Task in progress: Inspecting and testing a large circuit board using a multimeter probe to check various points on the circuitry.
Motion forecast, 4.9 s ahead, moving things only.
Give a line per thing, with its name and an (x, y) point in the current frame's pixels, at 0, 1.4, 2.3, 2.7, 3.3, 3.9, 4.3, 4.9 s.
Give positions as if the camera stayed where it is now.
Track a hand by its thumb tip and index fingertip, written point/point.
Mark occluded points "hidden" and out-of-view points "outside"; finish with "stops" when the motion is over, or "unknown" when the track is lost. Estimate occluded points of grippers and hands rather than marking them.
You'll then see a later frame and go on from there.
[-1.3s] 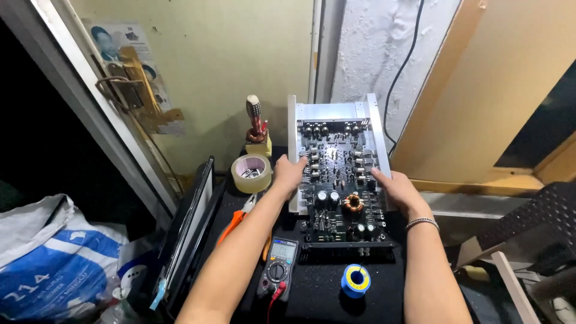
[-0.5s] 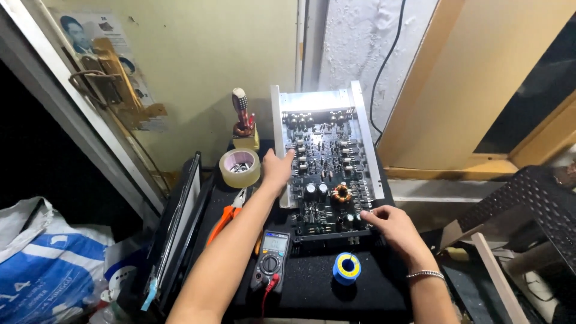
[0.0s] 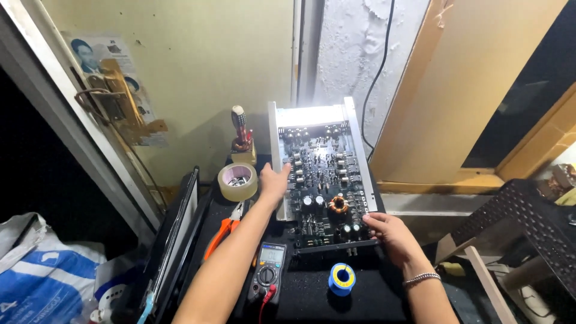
large circuit board: (325, 186) (360, 161) (386, 162) (359, 155) (330, 141) (309, 175) (308, 175) (314, 189)
aluminium amplifier chassis: (319, 153) (306, 138) (323, 112) stops
left hand: (286, 165)/(271, 166) (285, 141)/(276, 145) (282, 120)/(282, 133) (296, 101)/(298, 101) (297, 55)/(301, 72) (255, 146)/(262, 150) (259, 148)/(261, 148) (263, 169)/(264, 173)
right hand: (360, 218)/(363, 218) (393, 213)/(389, 194) (409, 217)/(410, 204) (386, 208)/(385, 192) (370, 192)/(365, 178) (356, 226)/(354, 203) (360, 210)/(365, 189) (381, 191)/(379, 200)

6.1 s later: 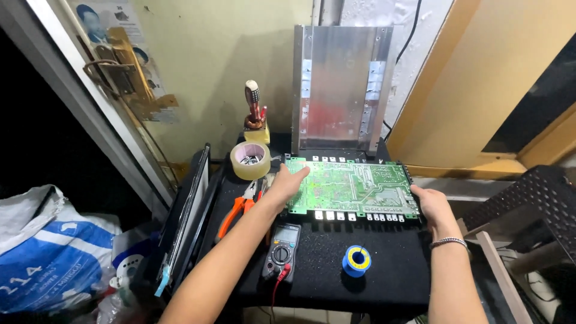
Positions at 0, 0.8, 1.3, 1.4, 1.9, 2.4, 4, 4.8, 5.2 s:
large circuit board: (349, 188) (346, 191) (344, 191) (343, 190) (343, 190) (341, 189) (334, 187) stops
red utility knife: hidden (262, 201) (264, 205) (263, 206) (261, 213) (253, 200) (251, 213) stops
orange-handled pliers: (243, 204) hidden hidden hidden (248, 190) (243, 188) (235, 208) stops
yellow and black screwdriver: (257, 227) (257, 227) (257, 227) (257, 227) (257, 227) (257, 227) (257, 227) (257, 227) (235, 234)
orange-handled brush: (274, 211) (274, 211) (269, 211) (269, 211) (267, 216) (259, 205) (256, 213) stops
left hand: (312, 167)/(282, 167) (279, 211)/(258, 188) (272, 216)/(259, 197) (270, 216)/(259, 198) (270, 225)/(255, 196) (258, 220)/(248, 199) outside/(364, 305) (267, 279)/(260, 266) (245, 241)/(230, 228)
right hand: (407, 187)/(412, 194) (409, 189)/(408, 193) (409, 190)/(408, 191) (408, 188)/(409, 192) (405, 184)/(411, 184) (403, 186)/(405, 185) (468, 188)/(447, 182) (443, 193)/(432, 195) (331, 193)/(323, 188)

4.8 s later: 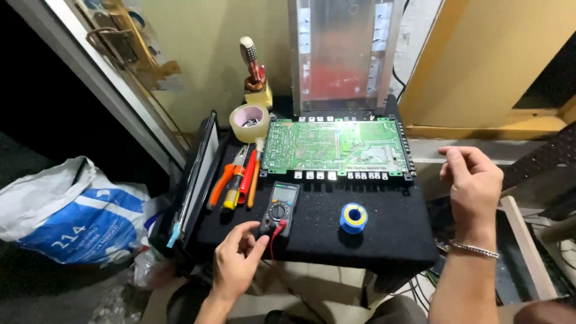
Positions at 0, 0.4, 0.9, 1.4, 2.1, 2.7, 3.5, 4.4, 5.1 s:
red utility knife: (248, 176) (248, 176) (246, 170) (239, 171) (340, 113) (353, 105) (382, 123) (387, 124) (443, 116)
orange-handled pliers: (232, 170) (232, 170) (229, 173) (231, 173) (243, 165) stops
yellow and black screwdriver: (234, 189) (235, 190) (229, 190) (229, 191) (249, 180) (242, 180) stops
left hand: (263, 239)/(257, 227) (241, 203)/(227, 191) (232, 204)/(221, 196) (238, 201)/(224, 188) (249, 170)/(235, 151) (318, 116)/(321, 111) (290, 127)/(274, 115) (290, 126)/(279, 119) (292, 130)/(282, 125)
right hand: (450, 151)/(439, 155) (320, 153)/(314, 148) (245, 205)/(247, 185) (244, 167)/(244, 164) (372, 112)/(363, 98) (372, 106)/(365, 91) (349, 126)/(347, 124) (356, 131)/(351, 126) (403, 116)/(406, 109)

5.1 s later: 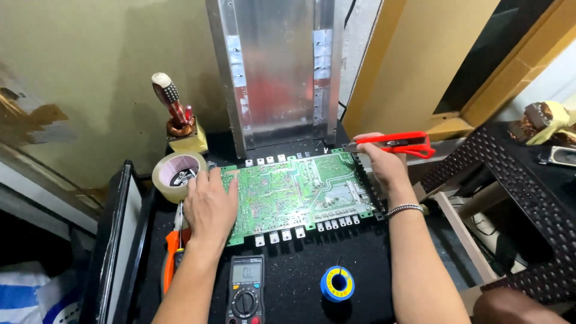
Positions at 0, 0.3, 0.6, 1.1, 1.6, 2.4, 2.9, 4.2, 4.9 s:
red utility knife: (394, 144) (387, 146) (391, 145) (389, 143) (384, 145) (382, 146) (381, 147) (386, 146) (311, 188)
left hand: (234, 179)/(220, 173) (234, 179)/(219, 172) (229, 177)/(217, 170) (211, 179)/(209, 167) (212, 186)/(210, 171) (203, 188)/(212, 172) (197, 191)/(210, 172) (206, 188)/(211, 170) (207, 182)/(211, 169)
right hand: (355, 146)/(356, 138) (352, 150)/(351, 141) (360, 149)/(359, 142) (360, 153)/(359, 146) (356, 154)/(354, 145) (354, 153)/(353, 145) (353, 154)/(352, 145) (358, 147)/(356, 142) (277, 193)/(270, 185)

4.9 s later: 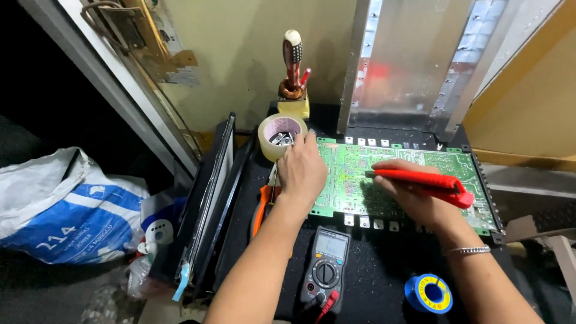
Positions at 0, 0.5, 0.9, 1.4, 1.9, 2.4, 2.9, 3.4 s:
red utility knife: (421, 183) (448, 172) (445, 175) stops
left hand: (307, 149)/(312, 137) (357, 179)/(357, 169) (371, 184)/(367, 182) (361, 168)/(360, 168) (361, 185)/(362, 183) (365, 180)/(358, 182) (371, 183)/(363, 185) (368, 152)/(362, 156)
right hand: (379, 178)/(372, 168) (398, 156)/(399, 147) stops

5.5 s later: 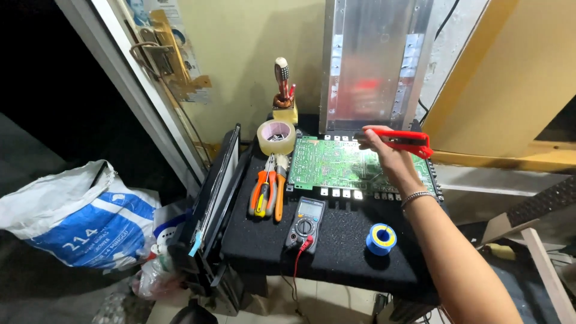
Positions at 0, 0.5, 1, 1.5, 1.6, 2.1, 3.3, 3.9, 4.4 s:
red utility knife: (398, 140) (400, 158) (401, 155) (396, 161) (397, 161) (396, 162) (397, 162) (404, 163) (368, 169)
right hand: (362, 132)/(360, 126) (361, 162)/(361, 155) (363, 168)/(356, 165) (359, 174)/(354, 172) (359, 175)/(354, 173) (360, 175)/(357, 174) (361, 177)/(356, 175) (368, 164)/(362, 155) (352, 161)/(354, 147)

